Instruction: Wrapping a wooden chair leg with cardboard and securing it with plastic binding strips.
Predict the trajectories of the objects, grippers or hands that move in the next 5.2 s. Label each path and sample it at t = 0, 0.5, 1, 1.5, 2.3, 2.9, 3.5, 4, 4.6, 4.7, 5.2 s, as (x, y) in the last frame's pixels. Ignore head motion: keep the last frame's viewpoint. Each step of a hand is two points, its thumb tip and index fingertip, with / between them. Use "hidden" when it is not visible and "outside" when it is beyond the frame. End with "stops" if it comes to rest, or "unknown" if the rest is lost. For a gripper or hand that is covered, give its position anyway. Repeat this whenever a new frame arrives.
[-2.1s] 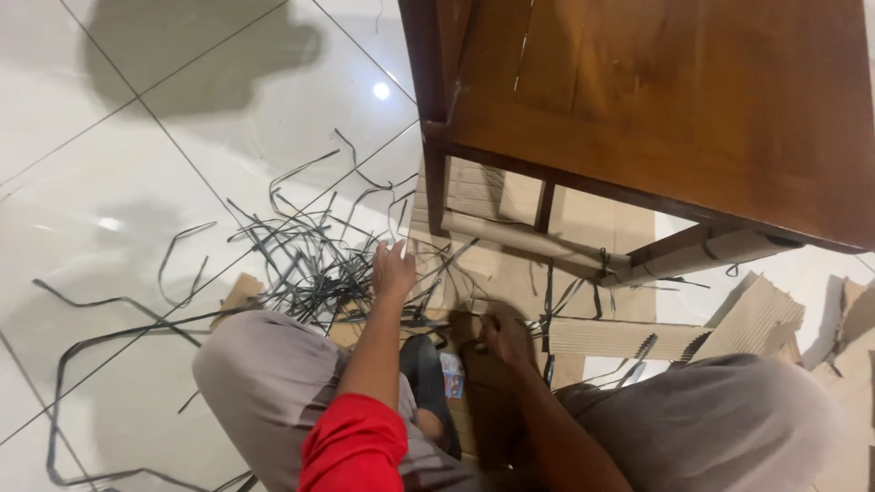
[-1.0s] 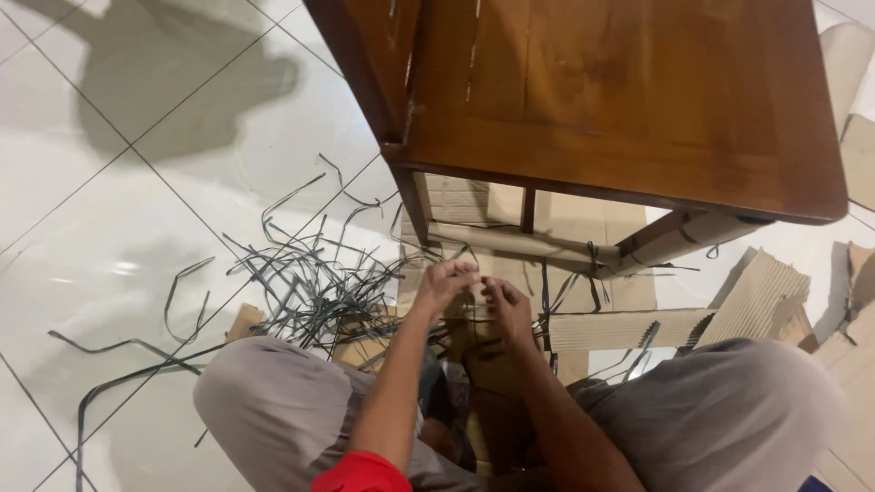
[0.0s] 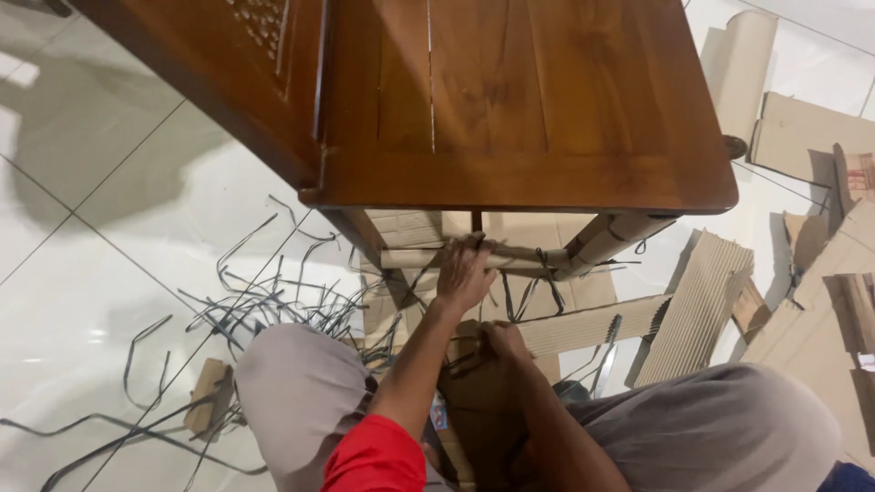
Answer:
black plastic binding strip: (488, 290) (496, 266) (498, 254) (497, 261) (490, 259) (492, 264) (490, 261) (490, 254) (490, 270) stops
left hand: (494, 267)/(491, 244) (504, 262)/(497, 258) (503, 253)/(495, 256) (504, 241)/(497, 240) (489, 236)/(486, 239) (502, 253)/(504, 249) (495, 244)/(494, 245) (490, 247)/(489, 248) (488, 263)/(493, 261) (490, 265)/(494, 262) (491, 272)/(496, 263)
right hand: (477, 328)/(476, 335) (506, 272)/(507, 274) (509, 261)/(504, 267) (506, 261)/(502, 265) (494, 257)/(497, 266) (492, 262)/(495, 272) (496, 264)/(488, 276) (496, 249)/(492, 262) (491, 282)/(491, 286) (492, 284)/(496, 289) (493, 280)/(489, 276)

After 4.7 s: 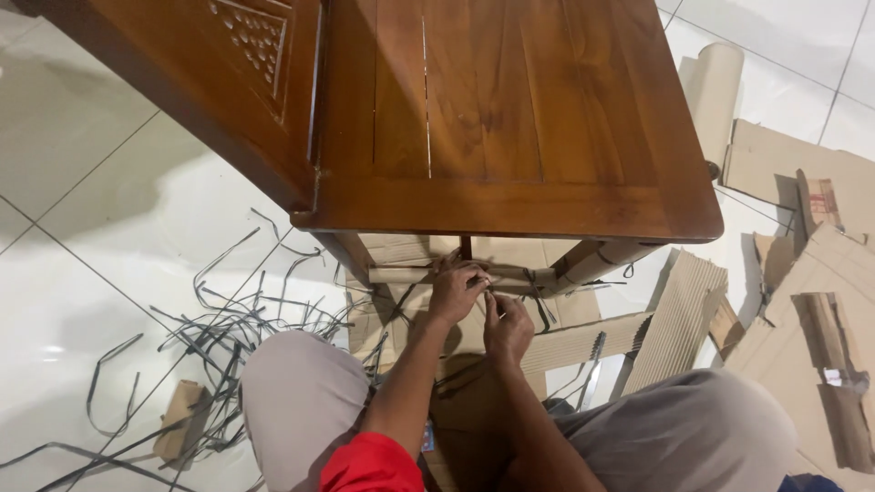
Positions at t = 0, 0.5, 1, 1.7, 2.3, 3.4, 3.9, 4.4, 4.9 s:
black plastic binding strip: (489, 286) (487, 283) (487, 284) (486, 278) (483, 274) (484, 278) (487, 269) (484, 269) (492, 268)
left hand: (488, 278)/(491, 275) (490, 286)/(494, 277) (491, 282)/(495, 278) (488, 267)/(486, 272) (485, 259)/(481, 262) (484, 250)/(481, 253) (490, 266)/(486, 266) (489, 260)/(487, 262) (488, 271)/(493, 266)
right hand: (489, 297)/(492, 301) (491, 293)/(487, 290) (498, 286)/(507, 287) (496, 273)/(497, 295) (493, 275)/(489, 283) (490, 294)/(485, 289) (489, 276)/(483, 278) (484, 279)/(484, 276) (490, 274)/(493, 282)

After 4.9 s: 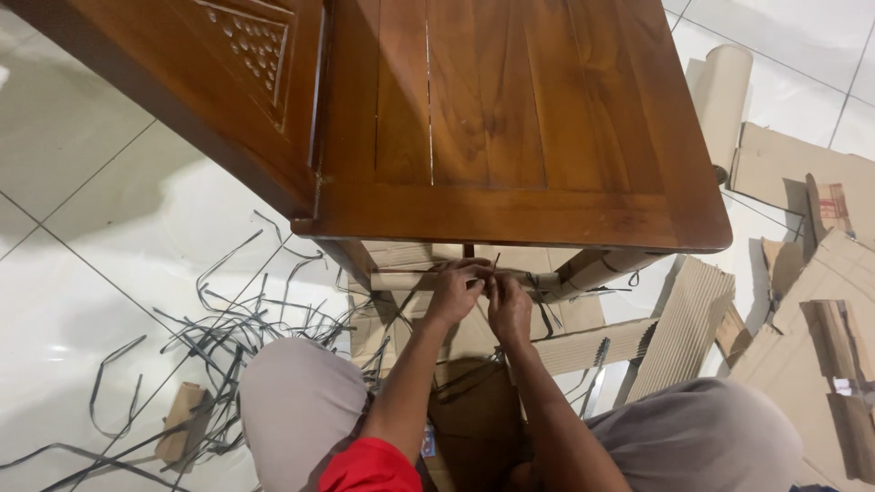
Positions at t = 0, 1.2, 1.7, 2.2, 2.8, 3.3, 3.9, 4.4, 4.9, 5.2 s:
left hand: (487, 276)/(492, 271) (484, 280)/(485, 276) (484, 279)/(484, 276) (483, 278)/(484, 274) (486, 281)/(485, 277) (485, 276)/(484, 274) (478, 271)/(479, 271) (474, 274)/(476, 270) (409, 291)/(409, 291) (367, 328)/(358, 318)
right hand: (490, 279)/(492, 287) (490, 279)/(494, 280) (490, 282)/(490, 282) (489, 283)/(488, 285) (493, 279)/(490, 283) (490, 283)/(492, 290) (487, 304)/(487, 311) (464, 344)/(467, 346) (446, 358)/(449, 356) (436, 359)/(440, 360)

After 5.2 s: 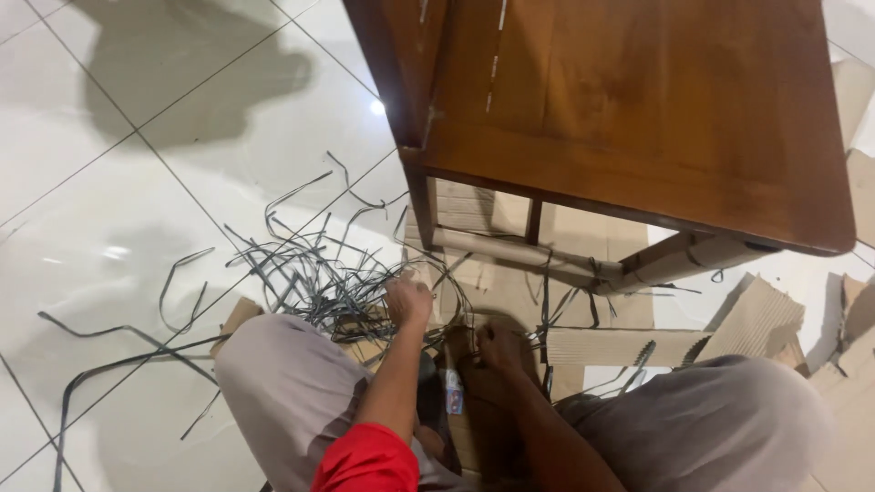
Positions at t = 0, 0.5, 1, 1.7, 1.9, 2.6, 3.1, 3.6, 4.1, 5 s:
black plastic binding strip: hidden hidden hidden (370, 279) (370, 283) (489, 303) (488, 302) (491, 315) (472, 306) (483, 290)
left hand: (423, 285)/(415, 274) (415, 292)/(402, 283) (396, 289)/(392, 286) (384, 283)/(386, 287) (385, 284)/(386, 288) (490, 317)/(490, 313) (497, 334)/(494, 315) (491, 335)/(488, 327) (463, 278)/(456, 264) (444, 274)/(438, 276)
right hand: (479, 330)/(481, 333) (479, 332)/(481, 335) (479, 333)/(483, 337) (481, 337)/(486, 340) (481, 336)/(486, 340) (498, 294)/(496, 305) (492, 302)/(490, 314) (493, 312)/(495, 315) (496, 331)/(497, 329) (517, 300)/(508, 307)

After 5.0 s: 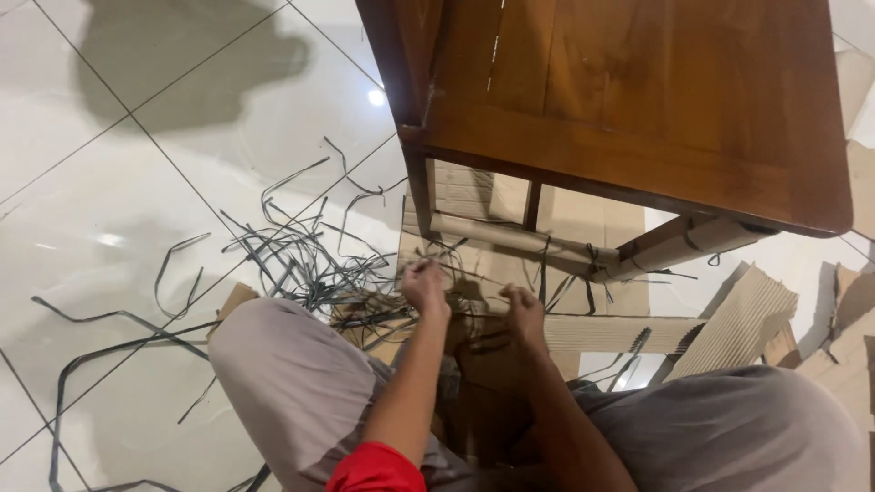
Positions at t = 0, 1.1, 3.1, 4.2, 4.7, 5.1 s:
black plastic binding strip: (474, 277) (505, 294) (506, 259) (496, 242) (503, 237) (505, 239)
left hand: (435, 262)/(430, 263) (498, 283)/(498, 297) (446, 212)/(487, 210) (466, 228)/(472, 228) (509, 226)/(503, 227) (522, 223)/(520, 216)
right hand: (509, 288)/(500, 294) (510, 304)/(517, 290) (512, 274)/(505, 277) (500, 232)/(502, 246) (504, 227)/(494, 234) (505, 242)/(495, 241)

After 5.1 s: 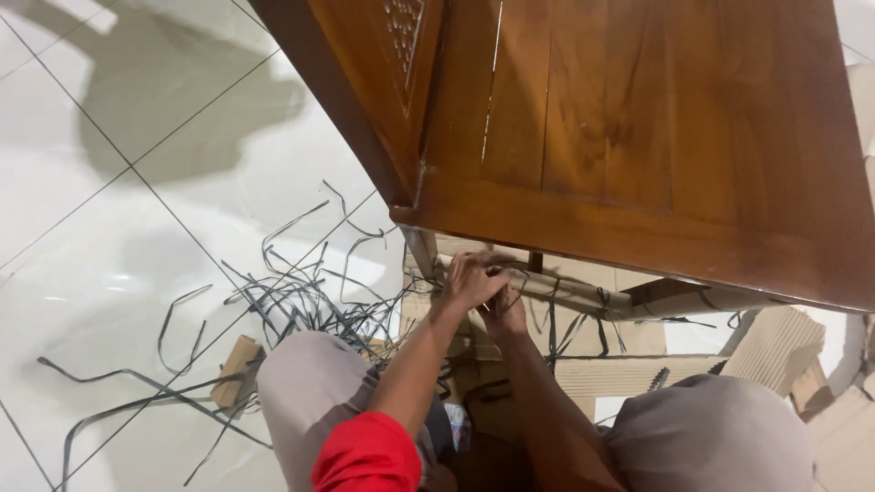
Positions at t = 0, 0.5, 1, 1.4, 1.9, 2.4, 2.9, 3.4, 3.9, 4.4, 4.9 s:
black plastic binding strip: (498, 279) (498, 275) (496, 282) (494, 283) (494, 293) (497, 298) (494, 293) (493, 293) (493, 288) (496, 284) (495, 279)
left hand: (514, 267)/(512, 258) (500, 269)/(503, 267) (502, 272)/(503, 270) (502, 273)/(501, 269) (490, 293)/(486, 298) (492, 303)/(492, 310) (487, 306)/(492, 309) (483, 312)/(485, 317) (488, 286)/(487, 294) (484, 284)/(495, 261) (492, 273)/(493, 270)
right hand: (500, 278)/(489, 277) (488, 283)/(484, 278) (496, 295)/(496, 288) (495, 300)/(492, 294) (493, 316)/(487, 318) (494, 320)/(493, 333) (497, 296)/(500, 297) (497, 305)/(494, 299) (496, 306)/(492, 299) (497, 290)/(498, 298) (508, 282)/(501, 293)

